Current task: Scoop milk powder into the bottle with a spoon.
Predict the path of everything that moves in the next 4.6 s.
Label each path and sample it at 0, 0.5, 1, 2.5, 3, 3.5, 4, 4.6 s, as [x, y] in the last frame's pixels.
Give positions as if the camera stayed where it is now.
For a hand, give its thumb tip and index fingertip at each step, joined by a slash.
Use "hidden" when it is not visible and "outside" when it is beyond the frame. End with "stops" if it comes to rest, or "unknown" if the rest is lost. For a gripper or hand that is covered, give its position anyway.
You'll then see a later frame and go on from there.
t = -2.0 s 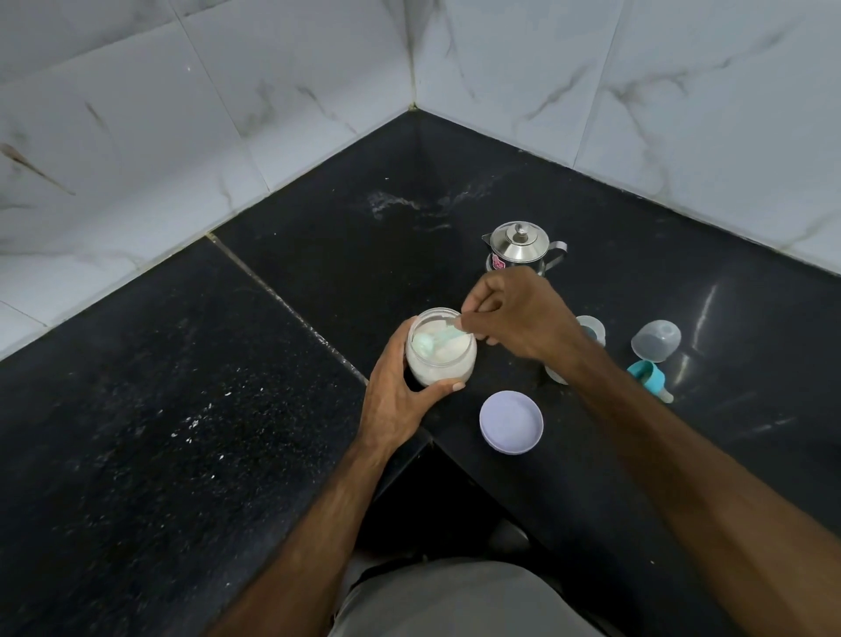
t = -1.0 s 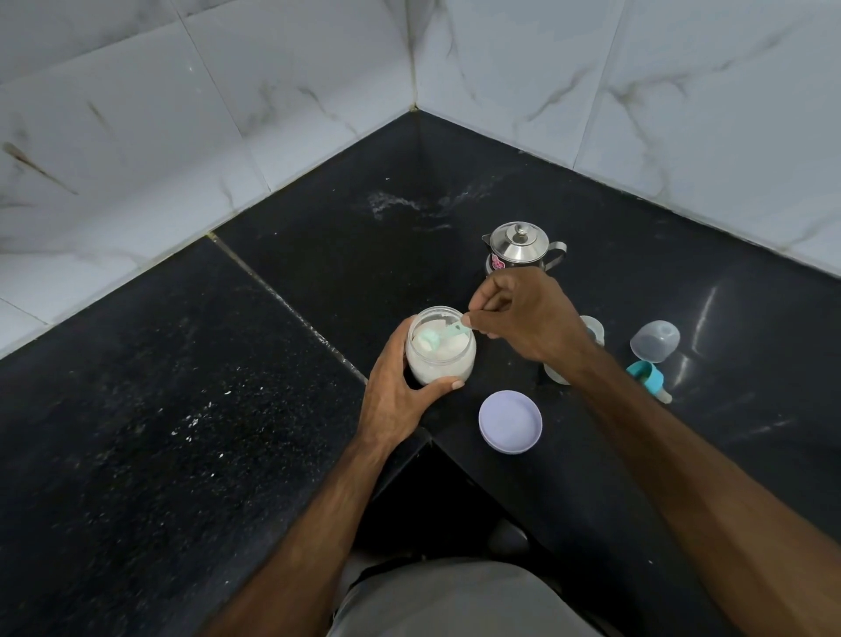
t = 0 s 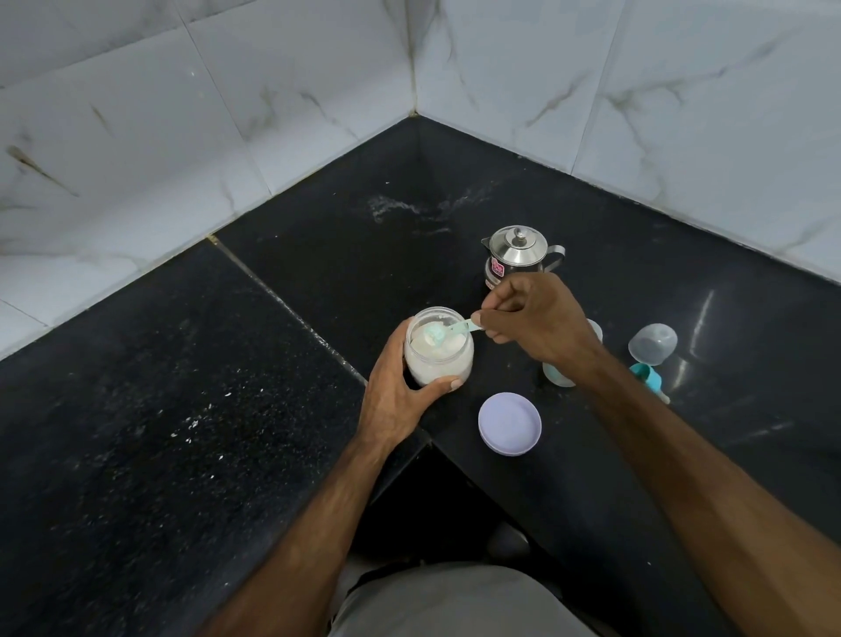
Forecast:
pale green measuring spoon: [455, 328] [480, 310] [536, 309] [610, 335] [593, 340] [595, 334] [593, 334] [606, 329]
clear baby bottle: [565, 368] [565, 368] [565, 368] [593, 353] [591, 355] [588, 352] stops
left hand: [458, 380]/[424, 318] [453, 387]/[396, 343] [515, 401]/[498, 379] [609, 368]/[583, 327] [605, 372]/[583, 329] [598, 366]/[579, 324] stops
right hand: [475, 315]/[485, 313] [509, 300]/[518, 300] [569, 302]/[576, 303] [620, 330]/[618, 326] [607, 351]/[590, 334] [613, 322]/[598, 325] [613, 320]/[597, 321] [624, 320]/[610, 316]

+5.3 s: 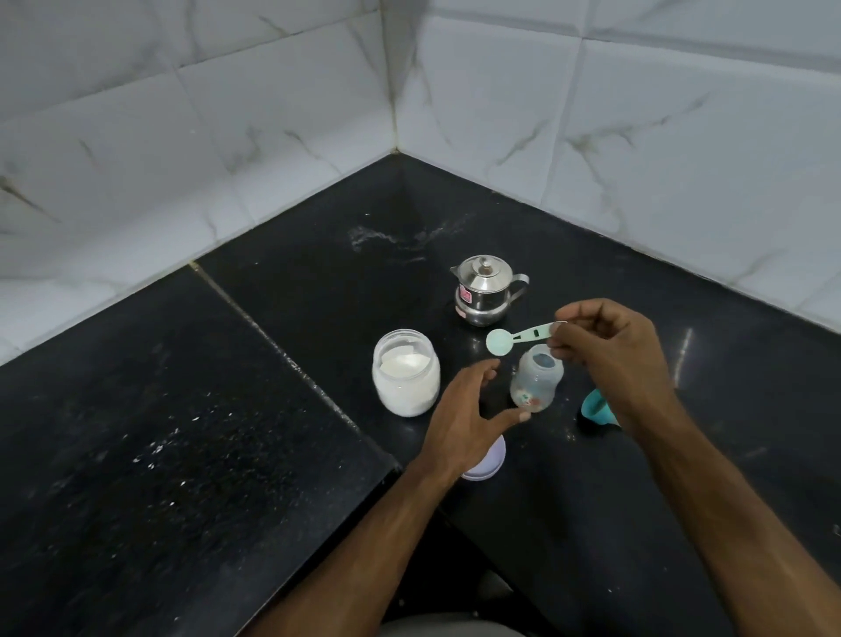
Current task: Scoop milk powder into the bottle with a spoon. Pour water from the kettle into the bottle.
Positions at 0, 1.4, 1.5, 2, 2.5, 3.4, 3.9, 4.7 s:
pale green measuring spoon: [522, 336] [408, 361] [410, 362] [407, 369] stops
small steel kettle: [484, 289] [484, 289] [484, 289] [484, 289] [484, 289] [484, 284] [494, 281] [582, 293]
clear baby bottle: [536, 378] [536, 378] [536, 378] [536, 378] [536, 378] [545, 359] stops
left hand: [525, 411]/[495, 358] [487, 435]/[463, 401] [488, 433]/[464, 398] [500, 422]/[476, 382] [551, 396]/[524, 350] [561, 380]/[543, 344] [559, 380]/[539, 343] [562, 383]/[534, 346]
right hand: [559, 329]/[556, 317] [419, 340]/[413, 338] [421, 339]/[417, 336] [473, 306]/[472, 310] [553, 295]/[549, 301] [506, 268]/[510, 295] [514, 264]/[514, 274] [607, 274]/[632, 298]

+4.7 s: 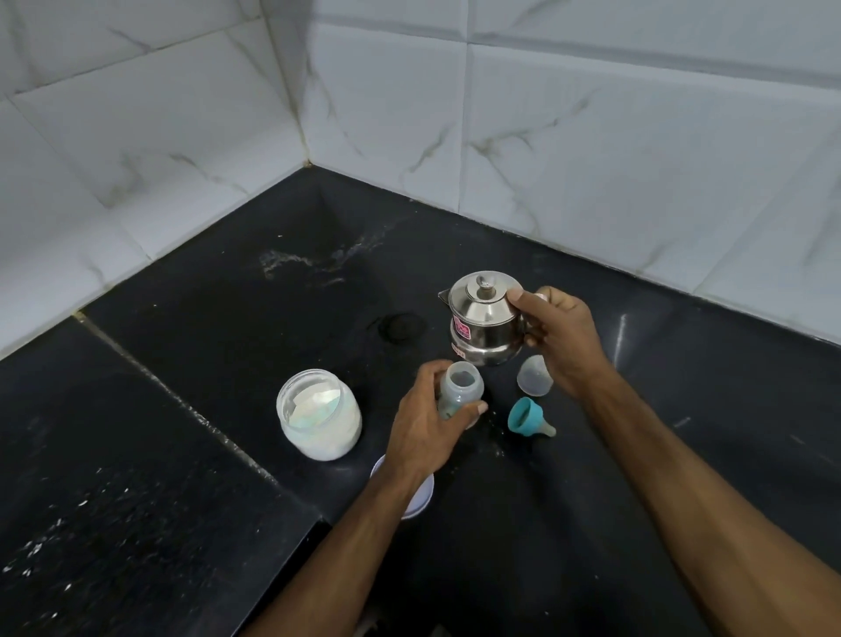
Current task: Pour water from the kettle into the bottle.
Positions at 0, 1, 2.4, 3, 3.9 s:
small steel kettle: [485, 317] [523, 354] [518, 353] [511, 346] [517, 337]
right hand: [511, 291]/[535, 314] [534, 324]/[575, 347] [508, 327]/[559, 340] [498, 323]/[547, 335] [503, 316]/[543, 326]

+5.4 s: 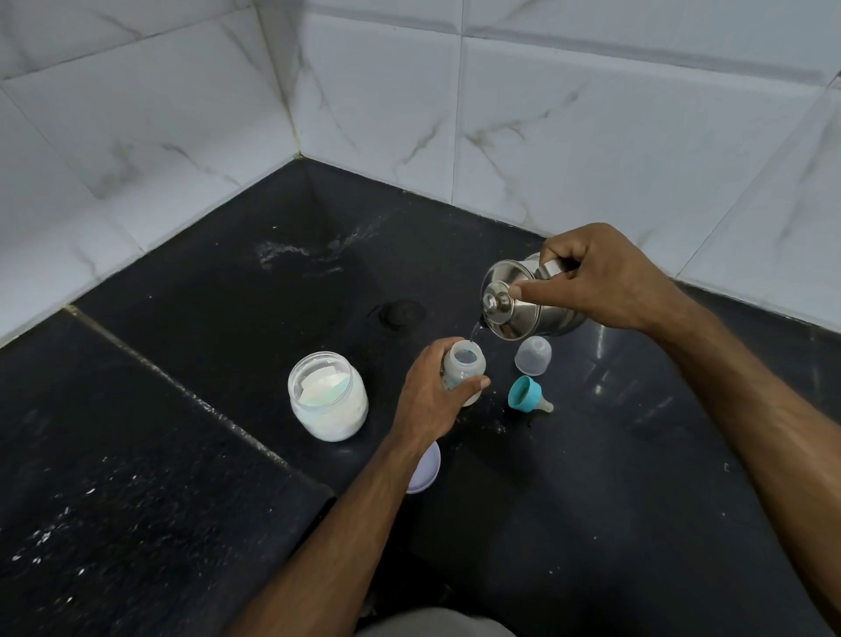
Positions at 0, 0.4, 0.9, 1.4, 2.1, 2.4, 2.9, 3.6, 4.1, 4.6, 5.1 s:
small steel kettle: [526, 299] [526, 295] [527, 291] [525, 295] [525, 290] [525, 289] [524, 296] [522, 295] [520, 299] [517, 315] [476, 280]
right hand: [510, 287]/[564, 290] [512, 283]/[563, 287] [514, 280]/[575, 279] [511, 285]/[571, 284] [513, 280]/[573, 280] [512, 279]/[574, 280] [513, 286]/[568, 288] [509, 287]/[561, 290] [507, 292]/[559, 293] [509, 299]/[558, 311] [502, 253]/[512, 270]

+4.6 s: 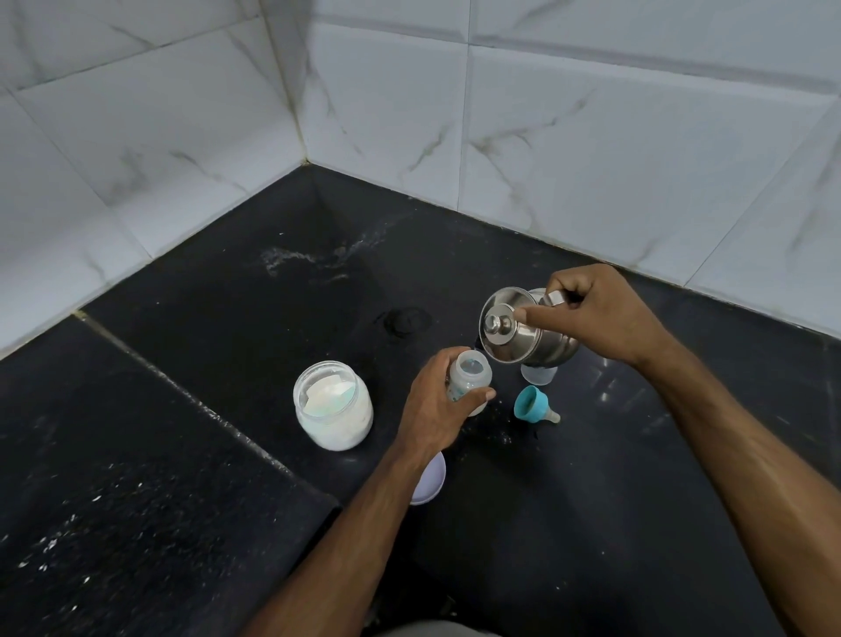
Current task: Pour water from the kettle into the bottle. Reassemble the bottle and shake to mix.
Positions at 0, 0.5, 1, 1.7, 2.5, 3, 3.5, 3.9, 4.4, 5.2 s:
small steel kettle: [524, 327] [482, 290] [414, 297] [408, 303] stops
teal bottle ring with nipple: [534, 406] [534, 406] [534, 406] [534, 406] [534, 406] [531, 404] [506, 350] [469, 362] stops
right hand: [516, 310]/[565, 322] [509, 262]/[518, 279] [439, 283]/[454, 295] [429, 290]/[438, 299] [520, 388]/[524, 372] [511, 424]/[515, 372] [487, 377]/[479, 324] [464, 379]/[442, 348] [472, 380]/[446, 347] [458, 383]/[452, 340]

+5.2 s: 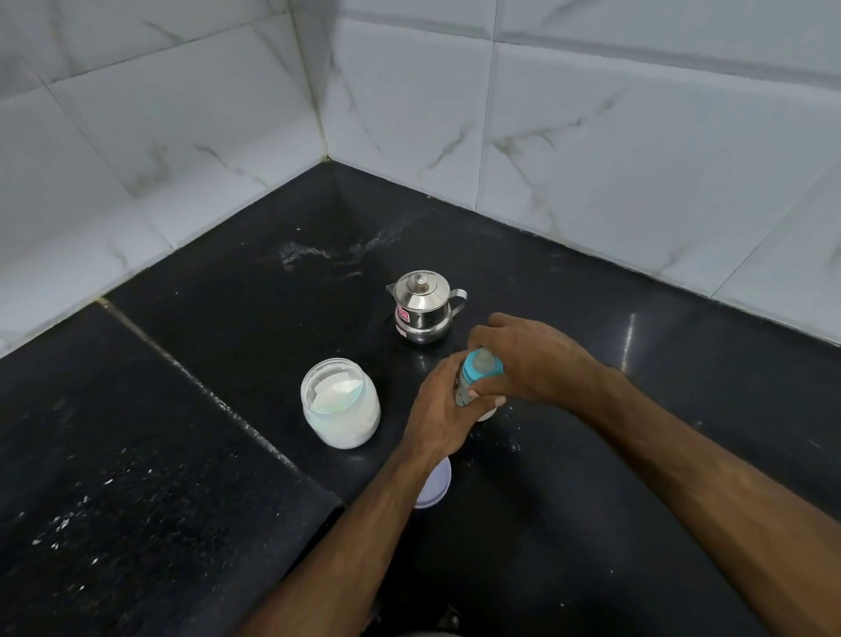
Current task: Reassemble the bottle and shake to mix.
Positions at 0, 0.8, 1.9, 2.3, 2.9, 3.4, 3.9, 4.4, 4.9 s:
right hand: [467, 387]/[464, 343] [467, 383]/[482, 343] [482, 384]/[475, 346] [482, 386]/[471, 347] [477, 385]/[476, 342] [473, 388]/[475, 339] [483, 387]/[472, 348] [475, 386]/[479, 341] [481, 387]/[473, 337]

